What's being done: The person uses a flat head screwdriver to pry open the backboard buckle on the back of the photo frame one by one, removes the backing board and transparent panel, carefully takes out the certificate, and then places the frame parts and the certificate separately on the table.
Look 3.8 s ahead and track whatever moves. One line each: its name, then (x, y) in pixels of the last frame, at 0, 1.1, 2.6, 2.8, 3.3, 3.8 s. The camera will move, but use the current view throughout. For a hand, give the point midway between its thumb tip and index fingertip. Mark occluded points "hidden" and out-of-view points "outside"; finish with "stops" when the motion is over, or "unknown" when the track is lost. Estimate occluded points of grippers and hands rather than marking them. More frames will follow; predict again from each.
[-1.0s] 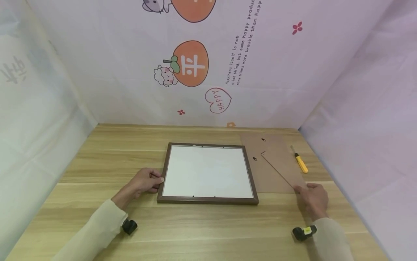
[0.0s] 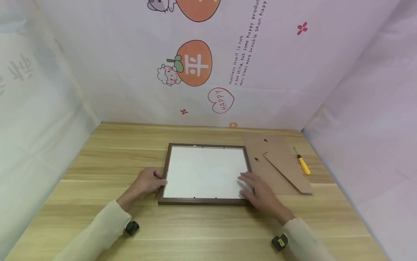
brown wooden photo frame: (208, 173) (204, 180) (204, 183) stops
pink-bordered certificate: (208, 173) (204, 179) (203, 182) (204, 182) (203, 181) (203, 178)
left hand: (167, 182) (162, 190) stops
right hand: (243, 184) (227, 196) (222, 200) (224, 200) (239, 198) (250, 184)

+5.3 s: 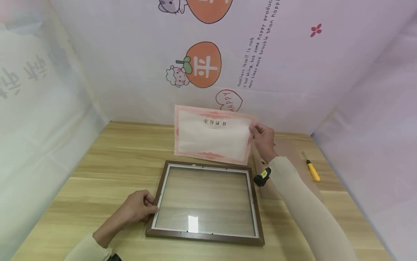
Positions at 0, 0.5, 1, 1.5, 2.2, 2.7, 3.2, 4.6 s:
pink-bordered certificate: (214, 135) (211, 137) (211, 139) (211, 144) stops
left hand: (160, 209) (159, 208) (159, 208) (158, 209) (158, 211) (157, 211) (157, 211) (160, 200)
right hand: (255, 130) (249, 132) (246, 144) (247, 153) (249, 153) (248, 153) (246, 153) (250, 171)

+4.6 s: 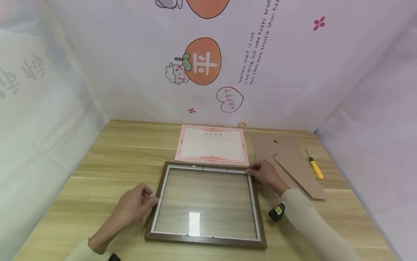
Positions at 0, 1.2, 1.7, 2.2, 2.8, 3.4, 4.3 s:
transparent panel: (207, 202) (207, 203) (207, 203) (205, 200) (209, 205) (209, 199) (211, 194)
left hand: (161, 199) (202, 222) (199, 224) (198, 218) (202, 225) (201, 215) (198, 215)

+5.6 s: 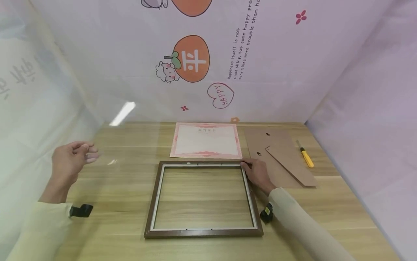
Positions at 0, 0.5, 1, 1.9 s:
transparent panel: (119, 154) (120, 172) (120, 177) (119, 178)
left hand: (96, 145) (99, 158) (104, 165) (98, 171)

